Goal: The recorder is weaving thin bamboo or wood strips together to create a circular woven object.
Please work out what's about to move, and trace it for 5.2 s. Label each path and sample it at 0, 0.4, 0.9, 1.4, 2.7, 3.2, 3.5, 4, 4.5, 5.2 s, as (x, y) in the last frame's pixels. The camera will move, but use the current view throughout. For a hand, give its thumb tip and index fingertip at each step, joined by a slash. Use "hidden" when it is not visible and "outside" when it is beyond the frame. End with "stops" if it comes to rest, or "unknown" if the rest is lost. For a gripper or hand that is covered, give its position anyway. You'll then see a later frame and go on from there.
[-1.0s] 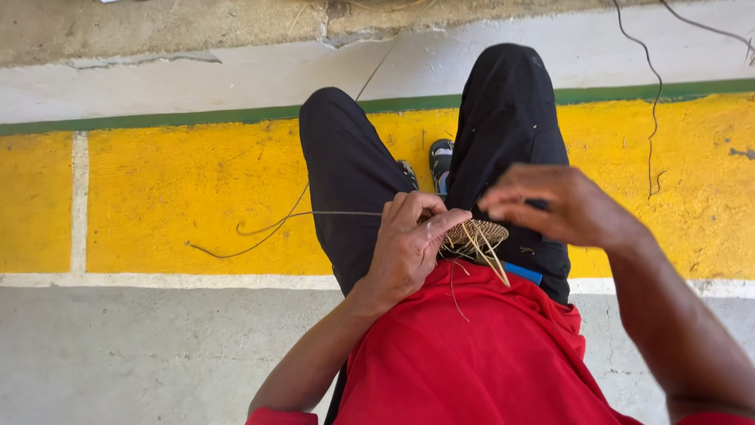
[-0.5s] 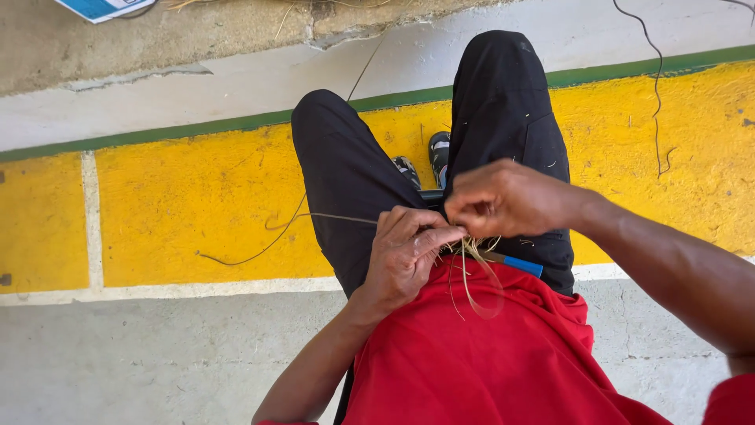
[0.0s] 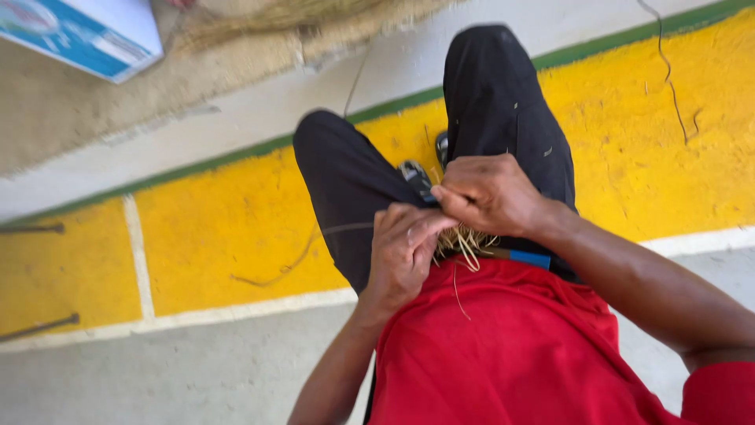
round woven disc: (462, 238) (477, 228) (451, 228) (442, 233) (453, 241) (457, 226) (460, 212) (454, 218) (454, 222) (437, 205)
thin pale weaving strip: (468, 253) (414, 164) (505, 184) (505, 184) (505, 184) (507, 171) (478, 129) (484, 141) (477, 146) (475, 186)
left hand: (437, 230)/(450, 220) (448, 225)/(461, 216) (442, 242)/(444, 228) (426, 269)/(400, 267) (440, 238)/(433, 231) (438, 208)/(435, 202) (445, 183)/(442, 179) (444, 190)/(442, 187) (448, 197)/(446, 193) (427, 189)/(414, 181)
right hand: (437, 189)/(465, 197) (374, 71)/(388, 83) (463, 243)/(463, 226) (472, 258)/(475, 242) (479, 236)/(475, 220) (517, 158)/(516, 180) (524, 206)/(522, 195) (476, 205)/(484, 202) (472, 204)/(475, 201) (494, 269)/(495, 243)

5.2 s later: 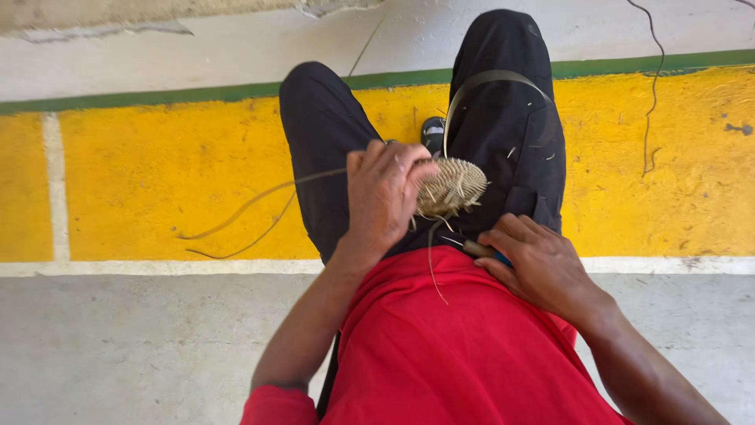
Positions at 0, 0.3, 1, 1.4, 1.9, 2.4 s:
round woven disc: (447, 185) (453, 180) (463, 191) (460, 194) (442, 180) (455, 178)
blue-handled awl: (491, 254) (493, 224) (484, 231) (483, 236) (489, 198) (491, 208)
left hand: (439, 167)/(428, 156) (446, 182)/(430, 168) (451, 199)/(442, 188) (446, 204)/(442, 197) (425, 198)/(403, 178) (459, 179)/(448, 168)
right hand: (482, 260)/(487, 235) (478, 233)/(479, 190) (476, 237)/(468, 203) (477, 229)/(463, 205) (485, 205)/(478, 173) (482, 216)/(471, 181)

